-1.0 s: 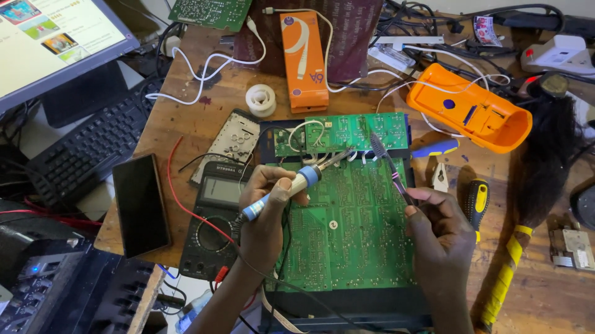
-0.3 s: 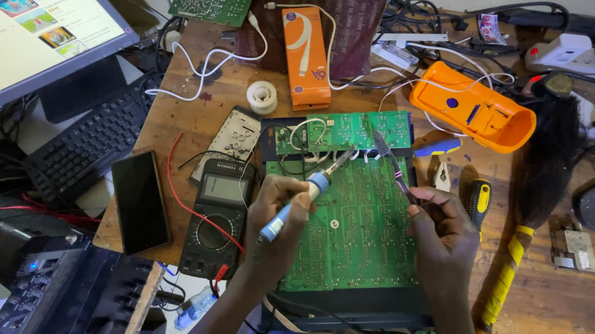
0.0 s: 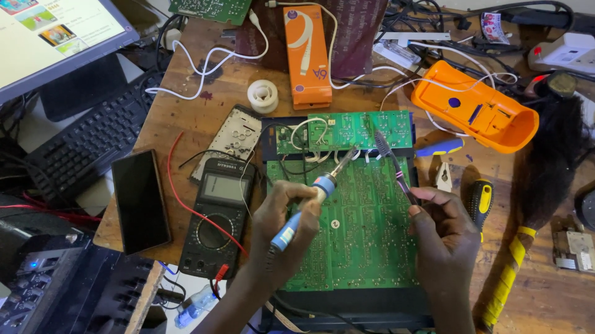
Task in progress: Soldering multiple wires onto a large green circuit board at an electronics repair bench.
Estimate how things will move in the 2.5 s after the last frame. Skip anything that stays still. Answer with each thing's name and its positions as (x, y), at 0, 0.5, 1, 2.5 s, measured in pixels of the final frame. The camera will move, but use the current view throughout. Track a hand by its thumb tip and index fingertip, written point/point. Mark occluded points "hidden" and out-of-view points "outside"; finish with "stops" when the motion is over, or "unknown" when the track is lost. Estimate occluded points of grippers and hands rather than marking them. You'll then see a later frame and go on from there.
pink and black toothbrush: (400, 176) (398, 177) (396, 177) (385, 186)
left hand: (313, 205)/(312, 199) (331, 213)/(327, 205) (331, 212)/(328, 204) (308, 211)/(304, 201)
right hand: (415, 209)/(412, 194) (413, 209)/(410, 193) (412, 208)/(409, 194) (404, 214)/(399, 199)

